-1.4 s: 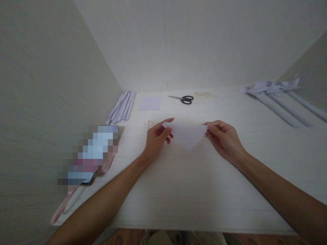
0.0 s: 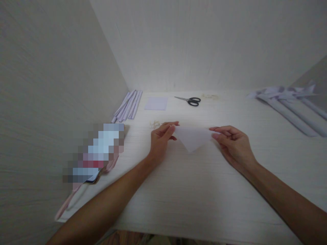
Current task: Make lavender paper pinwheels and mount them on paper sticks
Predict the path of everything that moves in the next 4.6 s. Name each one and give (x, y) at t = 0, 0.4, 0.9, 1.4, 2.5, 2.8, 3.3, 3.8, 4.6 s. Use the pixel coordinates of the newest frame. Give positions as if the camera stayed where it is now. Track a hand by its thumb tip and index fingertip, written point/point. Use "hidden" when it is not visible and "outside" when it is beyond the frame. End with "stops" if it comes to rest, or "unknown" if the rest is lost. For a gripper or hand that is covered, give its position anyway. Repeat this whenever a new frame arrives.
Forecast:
folded lavender paper sheet: (192, 137) (192, 137) (194, 136) (195, 135) (194, 136) (197, 137) (205, 141) (205, 147) (207, 156)
left hand: (175, 127)/(179, 124) (175, 127)/(179, 124) (175, 127)/(179, 125) (175, 127)/(179, 123) (175, 126)/(175, 130) (177, 127)/(176, 132) (188, 137)/(187, 141) (195, 143)/(193, 149) (202, 149)/(193, 159)
right hand: (213, 135)/(217, 131) (213, 134)/(217, 131) (214, 133)/(216, 127) (218, 128)/(219, 127) (215, 128)/(220, 133) (218, 127)/(222, 131) (220, 125)/(220, 128) (212, 129)/(207, 131) (212, 130)/(207, 135)

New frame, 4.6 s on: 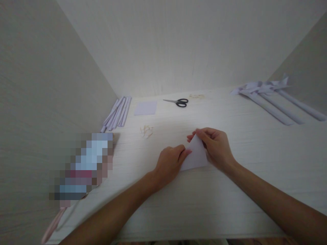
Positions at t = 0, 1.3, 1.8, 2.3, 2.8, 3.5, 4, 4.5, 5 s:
folded lavender paper sheet: (196, 155) (206, 144) (198, 156) (192, 166) (201, 152) (195, 152) (195, 153) (194, 155) (188, 170)
left hand: (190, 149)/(184, 159) (192, 149)/(178, 161) (182, 141)/(182, 155) (189, 147)/(182, 159) (191, 149)/(184, 160) (190, 148)/(185, 159) (191, 150)/(183, 161) (190, 152)/(181, 163) (188, 148)/(184, 159)
right hand: (197, 129)/(194, 134) (213, 118)/(213, 125) (201, 129)/(203, 137) (190, 139)/(192, 147) (203, 125)/(205, 133) (189, 137)/(188, 140) (192, 133)/(191, 136) (195, 130)/(195, 135) (185, 144)/(194, 150)

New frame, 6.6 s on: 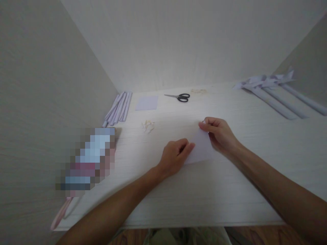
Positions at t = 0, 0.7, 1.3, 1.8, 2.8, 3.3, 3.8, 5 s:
folded lavender paper sheet: (200, 149) (199, 149) (200, 150) (193, 159) (201, 144) (187, 129) (188, 128) (195, 134)
left hand: (193, 142)/(184, 154) (193, 144)/(184, 154) (193, 145)/(183, 155) (191, 142)/(184, 154) (190, 142)/(185, 150) (178, 133)/(176, 144) (181, 135)/(181, 135) (186, 141)/(189, 136)
right hand: (198, 124)/(209, 130) (198, 124)/(204, 128) (199, 123)/(204, 132) (192, 130)/(200, 140) (204, 120)/(209, 130) (193, 134)/(194, 140) (193, 134)/(198, 139) (192, 142)/(203, 147)

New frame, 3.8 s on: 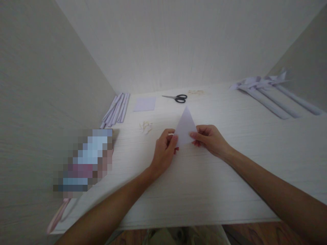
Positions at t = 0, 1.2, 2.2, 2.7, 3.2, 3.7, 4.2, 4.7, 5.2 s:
folded lavender paper sheet: (185, 129) (192, 134) (186, 137) (178, 138) (178, 140) (181, 140) (189, 149) (192, 151) (195, 155)
left hand: (178, 135)/(178, 135) (183, 141)/(186, 137) (183, 138)/(183, 147) (178, 132)/(185, 149) unknown
right hand: (190, 134)/(195, 139) (189, 142)/(200, 147) (187, 133)/(189, 136) (188, 140)/(179, 127) (182, 159)/(174, 131) (188, 158)/(179, 129) (186, 136)/(173, 133) (190, 131)/(185, 132) (191, 132)/(189, 133)

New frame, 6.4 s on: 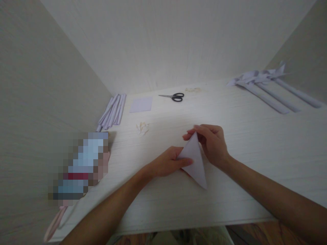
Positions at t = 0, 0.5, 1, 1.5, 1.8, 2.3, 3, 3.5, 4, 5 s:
folded lavender paper sheet: (194, 159) (186, 148) (182, 131) (178, 143) (179, 145) (180, 150) (179, 152) (179, 152) (179, 152) (177, 154)
left hand: (194, 162)/(192, 165) (185, 146)/(182, 147) (166, 129)/(163, 125) (168, 129)/(173, 131) (171, 130)/(171, 134) (173, 133)/(173, 137) (165, 129)/(172, 131) (165, 129)/(171, 131) (165, 129)/(171, 131) (168, 130)/(169, 140)
right hand: (193, 125)/(189, 132) (186, 137)/(187, 137) (184, 141)/(184, 138) (178, 154)/(178, 150) (177, 145)/(180, 146) (178, 144)/(182, 149) (177, 146)/(181, 151) (177, 146)/(182, 152) (177, 146)/(182, 152) (178, 147)/(186, 155)

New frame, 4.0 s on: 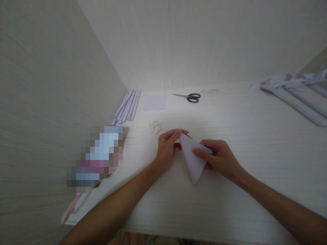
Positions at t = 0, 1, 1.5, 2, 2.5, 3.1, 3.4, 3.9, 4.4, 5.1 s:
folded lavender paper sheet: (195, 157) (192, 158) (188, 164) (195, 175) (200, 169) (204, 164) (208, 151) (185, 144) (180, 143) (180, 146)
left hand: (182, 130)/(187, 133) (184, 132)/(184, 142) (188, 135)/(183, 146) (204, 146)/(206, 157) (202, 147)/(196, 158) (200, 145)/(195, 156) (198, 144)/(191, 154) (179, 128)/(177, 130) (175, 125)/(179, 127) (176, 125)/(180, 124)
right hand: (193, 150)/(197, 156) (194, 150)/(202, 161) (190, 158)/(206, 165) (197, 143)/(206, 154) (202, 136)/(209, 149) (201, 138)/(207, 147) (211, 129)/(215, 140) (200, 145)/(204, 150) (193, 155)/(199, 160) (193, 156)/(198, 161)

